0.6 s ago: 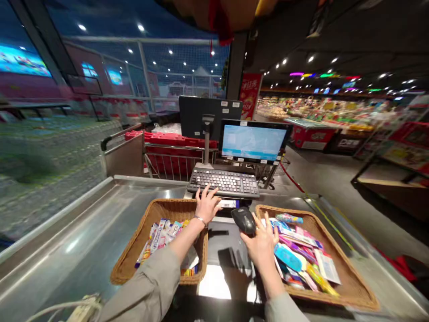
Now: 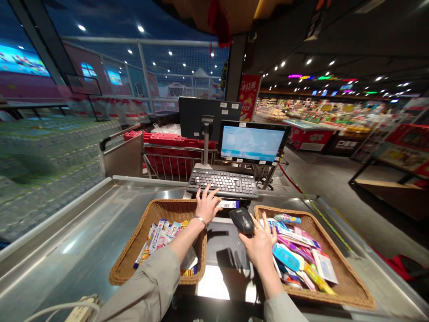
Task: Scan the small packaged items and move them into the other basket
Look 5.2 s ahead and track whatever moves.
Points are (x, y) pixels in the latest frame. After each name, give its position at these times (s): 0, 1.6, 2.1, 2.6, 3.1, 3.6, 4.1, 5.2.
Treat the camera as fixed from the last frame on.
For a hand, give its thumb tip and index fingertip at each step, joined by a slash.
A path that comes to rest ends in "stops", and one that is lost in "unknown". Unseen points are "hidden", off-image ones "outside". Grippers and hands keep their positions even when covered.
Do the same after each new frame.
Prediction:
black handheld barcode scanner: (243, 221) (251, 227) (281, 234) (309, 247) (334, 265) (312, 250) (265, 225) (229, 221)
white and purple candy stick pack: (229, 204) (237, 207) (255, 213) (275, 222) (295, 238) hidden hidden hidden
left hand: (220, 207)/(220, 202) (228, 209)/(229, 204) (247, 213)/(247, 208) (263, 219)/(267, 216) (280, 229)/(293, 227) (269, 226)/(273, 211) (228, 214)/(231, 202) (175, 227)/(177, 218)
right hand: (242, 230)/(242, 222) (251, 237)/(251, 228) (277, 242)/(282, 236) (305, 255)/(312, 251) (325, 271)/(329, 268) (305, 257)/(313, 254) (260, 233)/(264, 230) (227, 228)/(231, 223)

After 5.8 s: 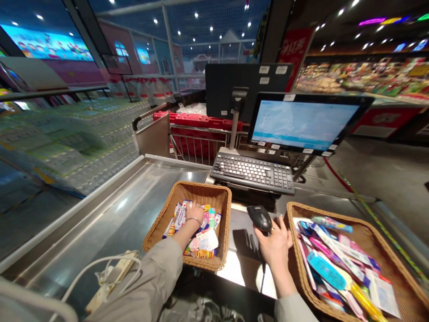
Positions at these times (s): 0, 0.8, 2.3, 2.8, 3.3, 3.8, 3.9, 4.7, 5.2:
yellow lollipop: hidden (222, 196) (244, 199) (247, 197) (248, 196) (247, 193) (247, 192) stops
left hand: (200, 212)/(203, 212) (210, 198)/(211, 199) (233, 199)/(231, 200) (236, 198)/(233, 199) stops
right hand: (256, 226)/(259, 222) (257, 225)/(260, 216) (260, 230)/(259, 226) (261, 231)/(259, 225) (261, 235)/(258, 227) (262, 234)/(261, 234) (262, 234)/(261, 233) (261, 232)/(258, 225) (260, 233)/(258, 228)

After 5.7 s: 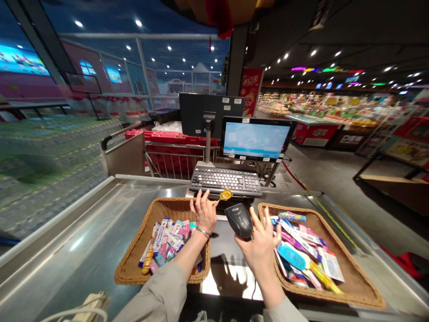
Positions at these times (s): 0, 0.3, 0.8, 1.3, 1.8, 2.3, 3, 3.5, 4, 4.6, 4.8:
black handheld barcode scanner: (239, 220) (255, 220) (286, 228) (314, 240) (339, 252) (341, 253) (280, 220) (248, 216) (239, 216) (240, 218) (241, 219)
yellow lollipop: (226, 195) (237, 195) (262, 202) (284, 215) hidden hidden hidden hidden hidden hidden hidden
left hand: (216, 203)/(214, 204) (226, 203)/(224, 203) (249, 206)/(247, 206) (269, 216)/(267, 216) (286, 221)/(284, 221) (297, 225)/(296, 212) (245, 211)/(240, 197) (201, 215)/(199, 204) (174, 233)/(177, 222) (171, 241)/(176, 234) (172, 239)/(175, 234)
right hand: (241, 230)/(242, 227) (255, 229)/(257, 226) (282, 235)/(288, 236) (309, 246)/(322, 242) (335, 257)/(359, 256) (337, 258)/(355, 256) (276, 225)/(283, 219) (246, 222)/(252, 215) (236, 223)/(242, 216) (237, 225)/(245, 215) (239, 226)/(247, 215)

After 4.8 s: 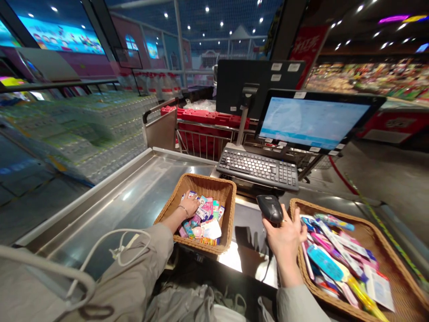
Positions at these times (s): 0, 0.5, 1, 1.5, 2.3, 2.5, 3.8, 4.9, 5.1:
black handheld barcode scanner: (270, 209) (270, 211) (270, 211) (270, 212) (265, 210) (265, 210) (267, 213) (308, 221) (324, 225)
white and purple candy stick pack: hidden (204, 212) (204, 211) (213, 208) (223, 191) (228, 189) (258, 193) (291, 198) (302, 201)
left hand: (196, 210)/(199, 206) (201, 214)/(202, 208) (198, 210)/(201, 208) (207, 207)/(207, 205) (214, 194)/(217, 190) (220, 192)/(222, 188) (248, 194)/(249, 189) (273, 197)/(275, 192) (282, 200)/(285, 195)

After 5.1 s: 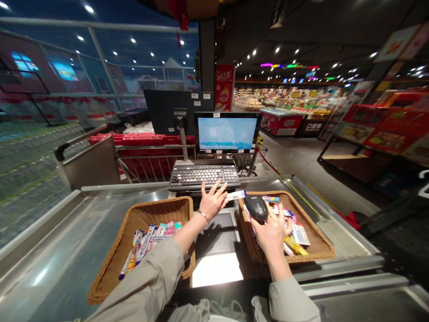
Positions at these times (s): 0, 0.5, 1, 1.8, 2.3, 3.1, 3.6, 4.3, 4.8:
black handheld barcode scanner: (256, 207) (281, 212) (303, 221) (284, 212) (240, 204) (213, 213) stops
white and purple candy stick pack: (235, 195) (257, 203) (278, 214) (269, 218) stops
left hand: (228, 200)/(229, 195) (247, 203)/(248, 201) (265, 211)/(266, 211) (248, 206)/(252, 197) (203, 208)/(206, 199) (165, 230)/(169, 222) (170, 241)/(172, 239) (174, 231)/(176, 227) (167, 234)/(166, 227)
right hand: (253, 214)/(259, 209) (277, 216)/(288, 211) (299, 225)/(305, 223) (279, 217)/(288, 214) (238, 211)/(242, 206) (212, 220)/(216, 212) (211, 222)/(215, 217) (212, 220)/(216, 214) (211, 221)/(214, 214)

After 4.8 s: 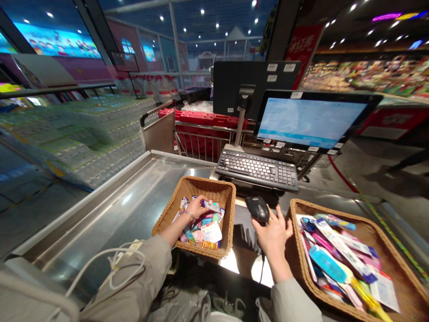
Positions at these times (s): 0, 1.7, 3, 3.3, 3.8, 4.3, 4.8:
white and purple candy stick pack: (211, 207) (210, 220) (215, 219) (214, 208) (218, 192) (233, 188) (241, 189)
left hand: (207, 209)/(207, 202) (207, 208)/(199, 202) (207, 216)/(210, 214) (204, 210)/(207, 206) (209, 198)/(213, 191) (220, 194)/(225, 188) (228, 194)/(232, 188)
right hand: (255, 216)/(260, 210) (258, 218)/(261, 214) (259, 218)/(262, 212) (258, 218)/(260, 213) (258, 218)/(259, 213) (258, 219)/(260, 220) (258, 222)/(259, 220)

